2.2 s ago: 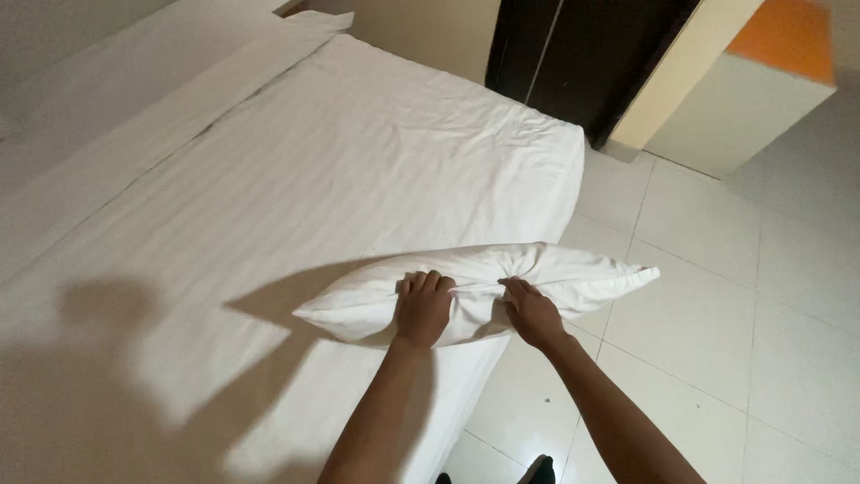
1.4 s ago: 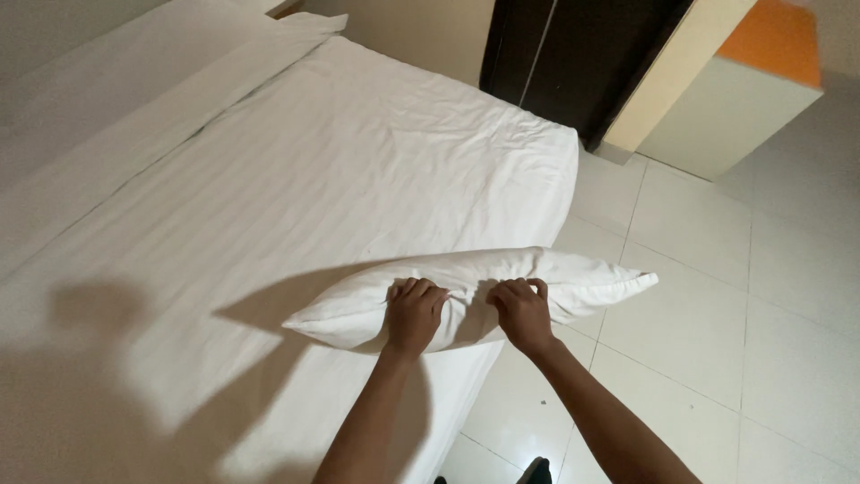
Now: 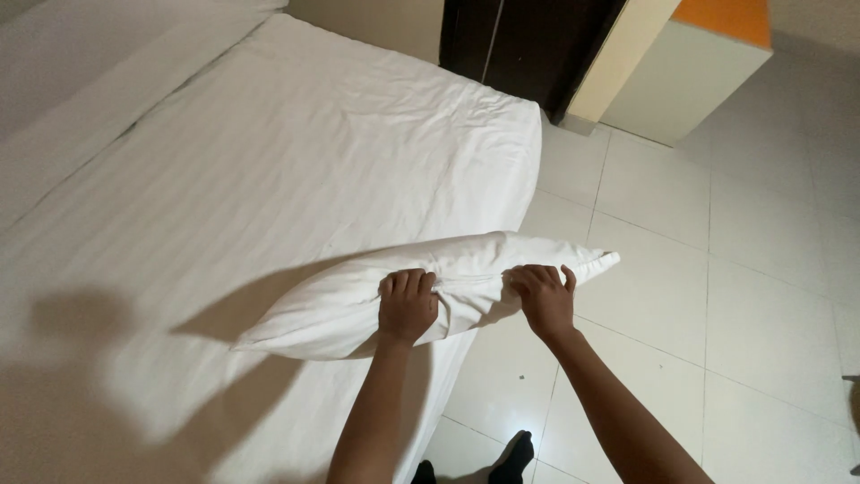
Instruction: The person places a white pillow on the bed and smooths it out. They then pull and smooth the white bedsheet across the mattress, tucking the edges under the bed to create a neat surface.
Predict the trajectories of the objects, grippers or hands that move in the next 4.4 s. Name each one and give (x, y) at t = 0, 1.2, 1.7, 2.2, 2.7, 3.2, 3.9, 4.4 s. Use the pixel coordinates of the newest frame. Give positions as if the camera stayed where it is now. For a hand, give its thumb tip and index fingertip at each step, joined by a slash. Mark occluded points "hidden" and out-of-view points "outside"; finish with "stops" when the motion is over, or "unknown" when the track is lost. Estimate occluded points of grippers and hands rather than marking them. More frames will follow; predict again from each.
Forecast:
white pillow: (433, 293) (438, 289) (438, 291) (440, 286) (444, 283) (432, 279) (430, 278) (428, 270)
left hand: (428, 292)/(429, 279) (435, 290)/(436, 274) (436, 289)/(434, 273) (437, 282)/(433, 265) (440, 277)/(434, 259) (434, 270)/(428, 255) (434, 259)/(428, 255) (431, 242)/(427, 240)
right hand: (517, 285)/(511, 276) (523, 272)/(520, 267) (460, 298)/(469, 260) (459, 293)/(469, 258) (463, 288)/(471, 253) (467, 269)/(464, 244) (461, 260)/(459, 241) (461, 252)/(462, 232)

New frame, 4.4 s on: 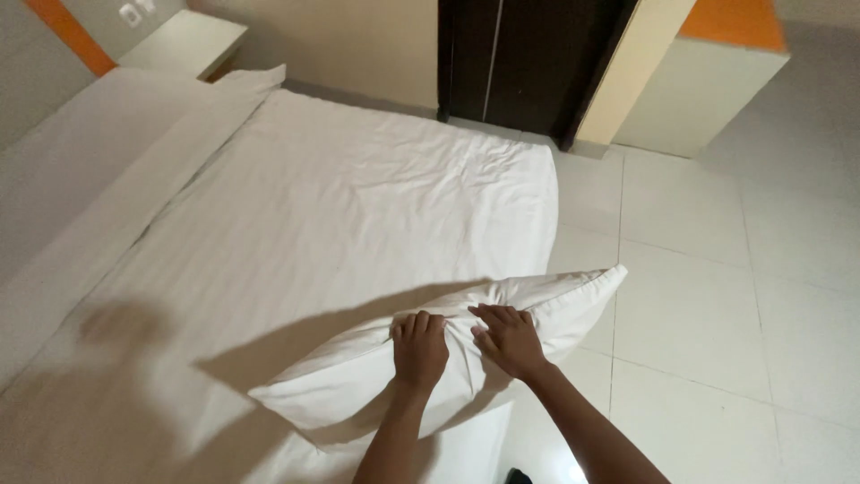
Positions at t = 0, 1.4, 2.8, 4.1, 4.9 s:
white pillow: (443, 354) (494, 186) (490, 167) (534, 139) (516, 170)
left hand: (443, 324)/(439, 323) (488, 164)/(479, 166) (475, 148)/(467, 144) (525, 139)/(520, 140) (518, 183)/(500, 191)
right hand: (475, 331)/(473, 309) (519, 182)/(510, 170) (495, 150)/(488, 141) (512, 122)/(506, 122) (525, 147)/(507, 141)

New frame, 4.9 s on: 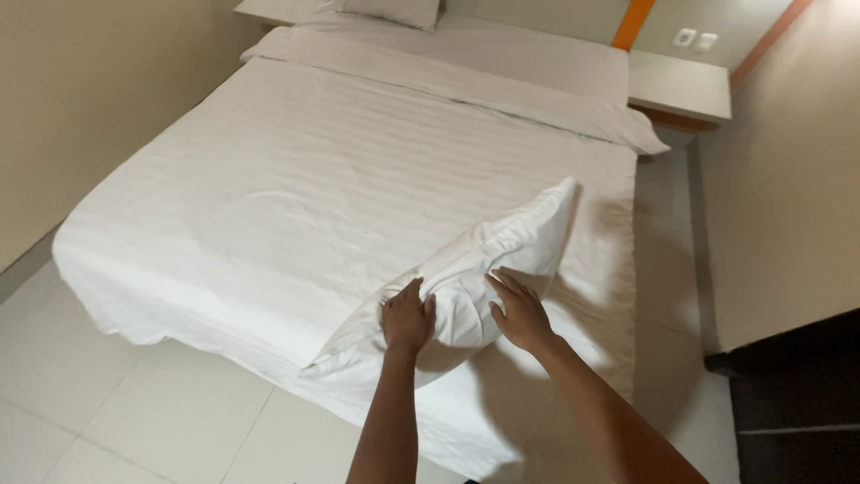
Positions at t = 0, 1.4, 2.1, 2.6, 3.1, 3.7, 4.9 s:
white pillow: (450, 293) (503, 282) (504, 284) (516, 284) (541, 270) (550, 272) (555, 259)
left hand: (432, 297)/(419, 279) (502, 288)/(476, 258) (519, 277)/(480, 255) (519, 280)/(487, 260) (528, 265)/(497, 252) (532, 281)/(505, 259) (535, 270)/(511, 254)
right hand: (492, 304)/(488, 275) (526, 274)/(524, 265) (540, 280)/(532, 256) (545, 286)/(540, 261) (558, 265)/(545, 235) (581, 262)/(564, 247) (585, 242)/(577, 239)

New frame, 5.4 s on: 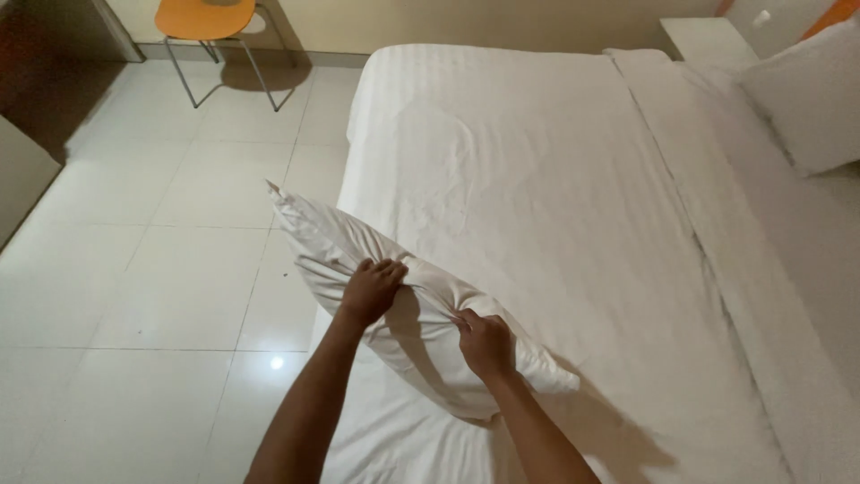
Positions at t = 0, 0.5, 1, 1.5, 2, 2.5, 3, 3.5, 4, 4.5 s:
white pillow: (419, 307) (522, 367) (645, 413) (661, 405) (660, 398) (665, 398) (663, 394) (661, 397) (658, 394) (672, 404)
left hand: (395, 285)/(401, 268) (535, 316)/(540, 304) (663, 386)/(669, 380) (659, 349)/(642, 351) (679, 373)/(663, 362) (686, 412)/(681, 363) (688, 412)/(685, 363) (688, 405)/(682, 360) (690, 404)/(680, 360) (697, 401)/(680, 361)
right hand: (454, 321)/(458, 317) (621, 349)/(619, 344) (760, 435)/(751, 426) (715, 424)/(724, 399) (700, 410)/(716, 382) (699, 411)/(717, 383) (701, 414)/(721, 384) (699, 412)/(718, 382) (699, 414)/(718, 382) (719, 432)/(730, 392)

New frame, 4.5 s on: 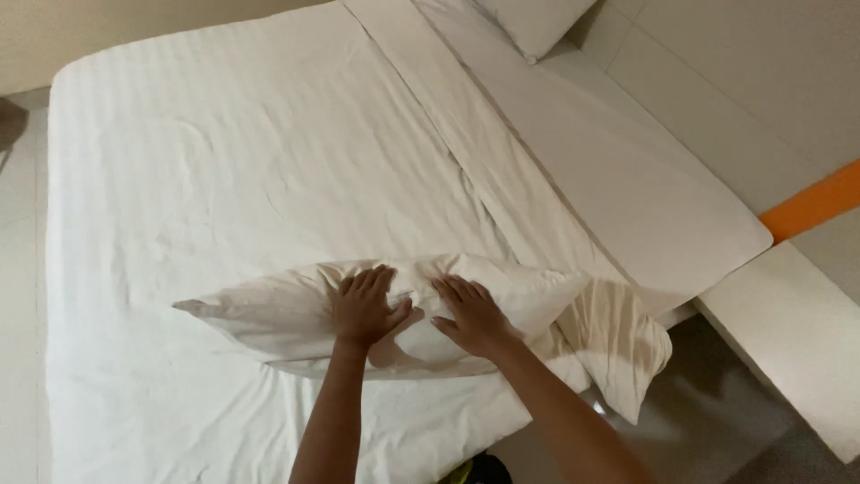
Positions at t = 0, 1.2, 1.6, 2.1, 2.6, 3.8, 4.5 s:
left hand: (409, 302)/(390, 271) (410, 293)/(386, 267) (414, 297)/(388, 270) (386, 301)/(380, 290) (375, 306)/(373, 299) (371, 304)/(368, 298) (380, 307)/(366, 290)
right hand: (435, 321)/(437, 280) (451, 312)/(450, 284) (443, 304)/(444, 287) (449, 301)/(451, 297) (442, 305)/(446, 298) (423, 306)/(426, 303) (424, 313)/(430, 295)

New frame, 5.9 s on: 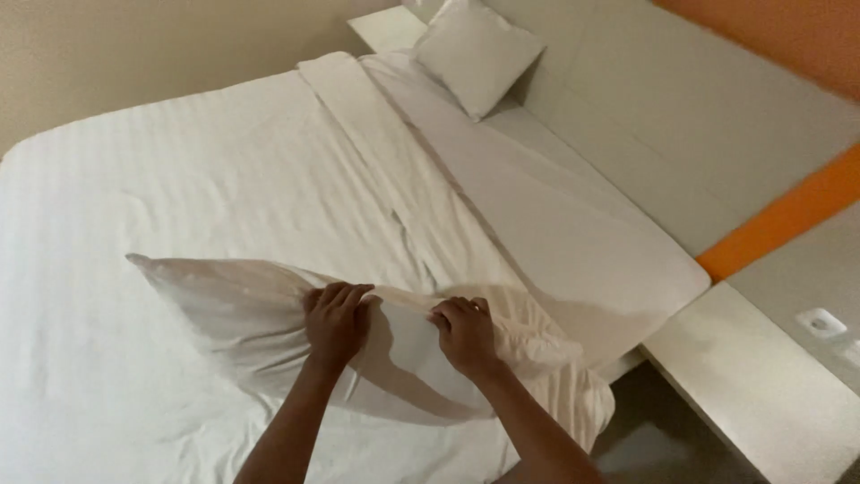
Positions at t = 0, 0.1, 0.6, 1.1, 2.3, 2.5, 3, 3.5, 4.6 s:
white pillow: (370, 343) (411, 317) (603, 252) (600, 252) (629, 268) (682, 253) (745, 194) (754, 185) hidden
left hand: (368, 296)/(368, 288) (413, 272)/(413, 263) (591, 243)/(595, 230) (591, 238)/(589, 226) (614, 234)/(612, 228) (660, 215)/(661, 210) (739, 206)/(740, 186) (641, 251)/(635, 227) (383, 309)/(355, 306)
right hand: (433, 318)/(436, 319) (475, 298)/(476, 299) (640, 270)/(644, 255) (630, 270)/(631, 242) (665, 252)/(669, 255) (714, 236)/(721, 240) (763, 223)/(758, 221) (655, 235)/(648, 234) (420, 285)/(408, 265)

